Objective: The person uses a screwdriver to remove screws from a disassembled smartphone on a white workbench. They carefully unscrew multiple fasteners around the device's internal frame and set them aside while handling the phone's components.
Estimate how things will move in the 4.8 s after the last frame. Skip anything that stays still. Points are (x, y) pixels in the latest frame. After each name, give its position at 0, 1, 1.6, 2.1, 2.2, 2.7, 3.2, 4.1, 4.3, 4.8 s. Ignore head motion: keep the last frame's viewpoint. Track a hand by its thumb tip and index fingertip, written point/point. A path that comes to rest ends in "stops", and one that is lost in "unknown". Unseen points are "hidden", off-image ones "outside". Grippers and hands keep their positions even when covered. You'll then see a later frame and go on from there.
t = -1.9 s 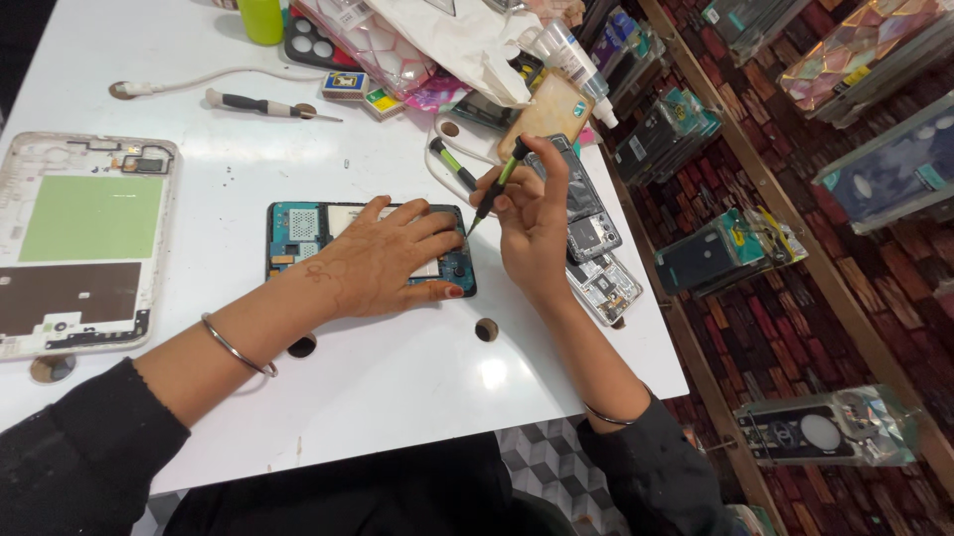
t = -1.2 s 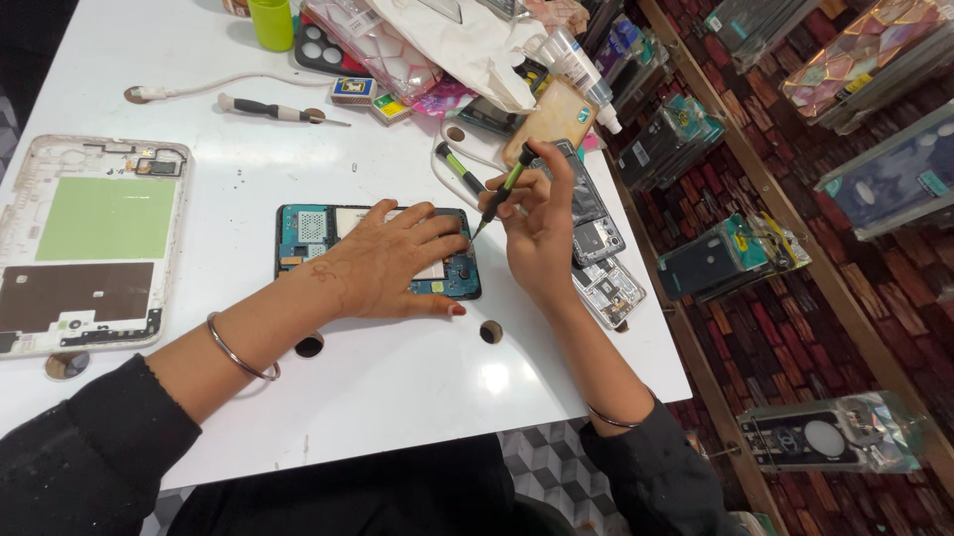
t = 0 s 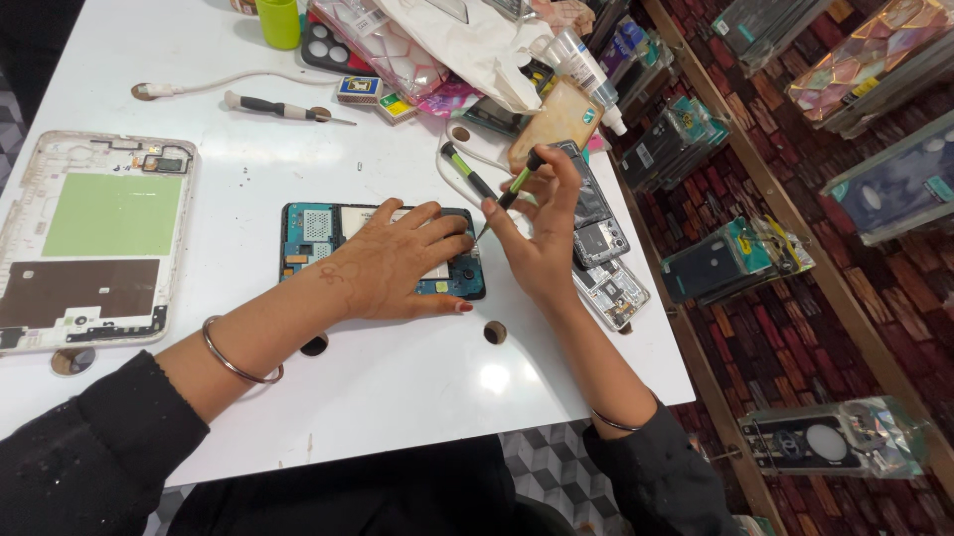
green and black precision screwdriver: (510, 194) (497, 206) (490, 208) (497, 207) (500, 206) (508, 201) (502, 205) stops
left hand: (463, 312)/(463, 248) (473, 315)/(479, 246) (468, 319)/(463, 256) (471, 309)/(482, 241) (470, 310)/(476, 239) (476, 308)/(481, 238) (477, 310)/(473, 247) (474, 307)/(512, 195) (477, 310)/(509, 178) (477, 310)/(501, 188)
right hand: (490, 208)/(542, 152) (478, 220)/(508, 181) (481, 219)/(504, 178) (493, 215)/(514, 172) (497, 213)/(520, 169) (495, 220)/(531, 174) (493, 220)/(524, 173) (496, 219)/(534, 177) (497, 223)/(531, 173) (501, 219)/(525, 175)

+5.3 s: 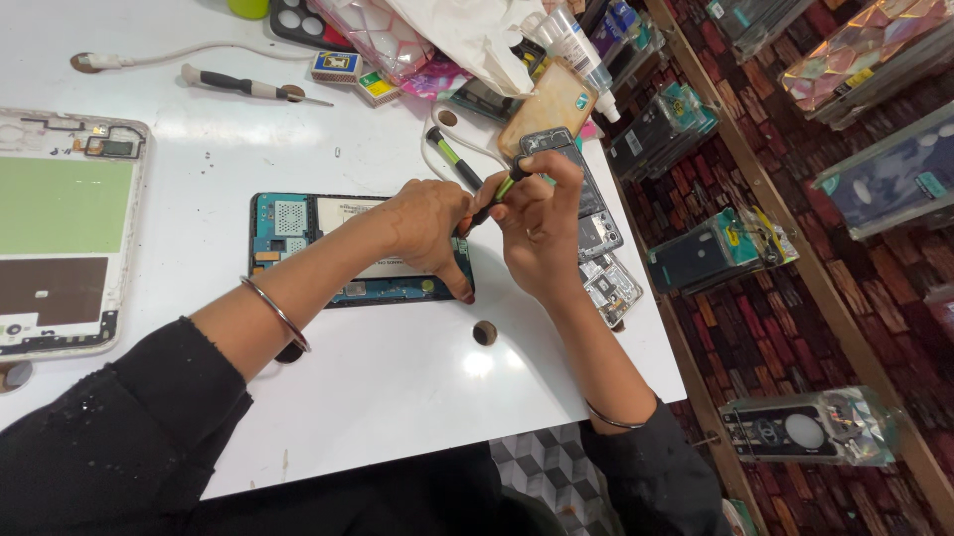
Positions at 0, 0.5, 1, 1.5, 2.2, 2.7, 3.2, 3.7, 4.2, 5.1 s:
right hand: (495, 208)/(523, 167) (474, 213)/(508, 165) (494, 207)/(522, 165) (492, 207)/(522, 168) (487, 209)/(520, 169) (480, 212)/(512, 172) (466, 212)/(499, 165) (460, 217)/(489, 165) (485, 204)/(502, 161) (470, 211)/(500, 162)

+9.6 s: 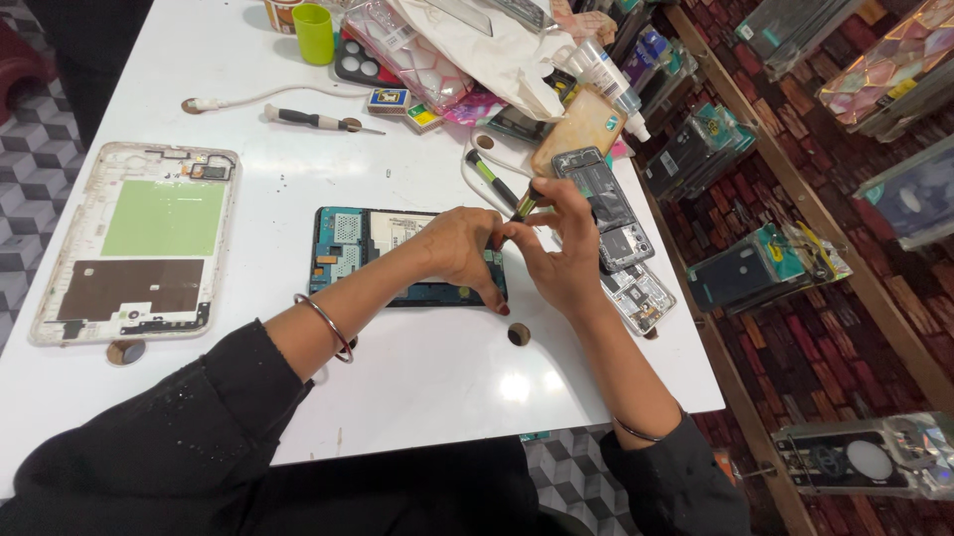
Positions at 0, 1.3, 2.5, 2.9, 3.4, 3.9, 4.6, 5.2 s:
green and black precision screwdriver: (522, 210) (520, 214) (536, 214) (536, 214) (545, 208) (539, 211) (540, 213) (548, 254)
left hand: (498, 314)/(487, 252) (505, 319)/(502, 243) (501, 321)/(503, 233) (480, 296)/(489, 209) (487, 313)/(485, 248) (483, 309)/(500, 236) (474, 321)/(500, 249) (475, 324)/(499, 249)
right hand: (506, 226)/(543, 181) (502, 234)/(539, 185) (525, 228)/(560, 187) (526, 226)/(562, 183) (532, 219)/(573, 179) (529, 228)/(565, 181) (526, 224)/(570, 180) (522, 233)/(540, 204)

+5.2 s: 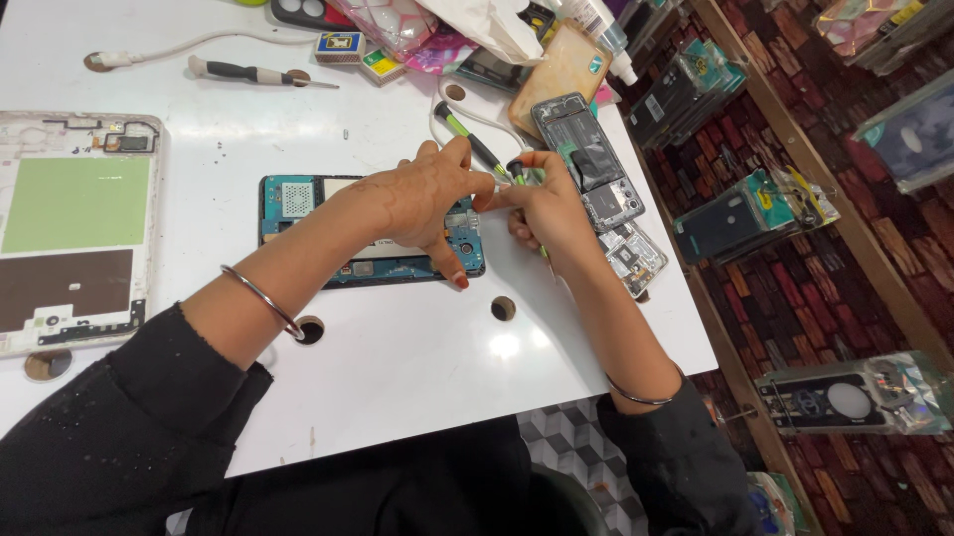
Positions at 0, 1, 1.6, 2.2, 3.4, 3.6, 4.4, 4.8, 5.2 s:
green and black precision screwdriver: (531, 216) (546, 154) (525, 164) (526, 149) (505, 174) (466, 198) (413, 241) (417, 222) (382, 233)
opened smartphone with blue circuit board and white battery: (371, 231) (376, 229) (391, 232) stops
left hand: (455, 295)/(477, 214) (407, 296)/(427, 181) (365, 278)/(390, 195) (378, 261)/(397, 170) (350, 243)/(413, 183) (335, 253)/(411, 182) (333, 265)/(412, 179) (325, 258)/(407, 175) (284, 242)/(367, 168)
right hand: (501, 195)/(520, 163) (544, 145)/(555, 125) (514, 150)/(561, 133) (506, 174)/(572, 98) (491, 171)/(554, 130) (451, 199)/(511, 162) (421, 253)/(420, 229) (422, 232)/(425, 214) (397, 244)/(394, 225)

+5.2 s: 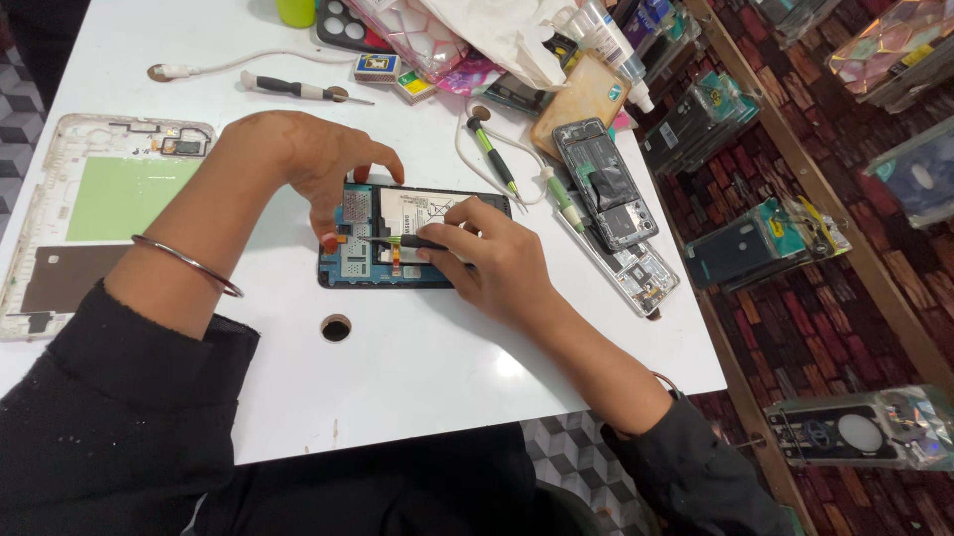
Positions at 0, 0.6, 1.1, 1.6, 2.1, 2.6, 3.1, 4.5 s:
green and black precision screwdriver: (410, 241) (402, 251) (420, 219) (434, 196) (388, 154) (404, 147) (364, 152) (361, 153)
left hand: (312, 245)/(394, 177) (303, 270)/(413, 180) (308, 276)/(420, 186) (309, 244)/(404, 181) (296, 220)/(349, 187) (303, 218)/(377, 161) (316, 193)/(353, 165) (311, 193)/(344, 176)
right hand: (423, 253)/(422, 234) (414, 266)/(390, 246) (436, 242)/(411, 210) (447, 187)/(464, 134) (394, 153)/(426, 128) (368, 165)/(448, 86) (346, 182)/(399, 94) (342, 185)/(392, 95)

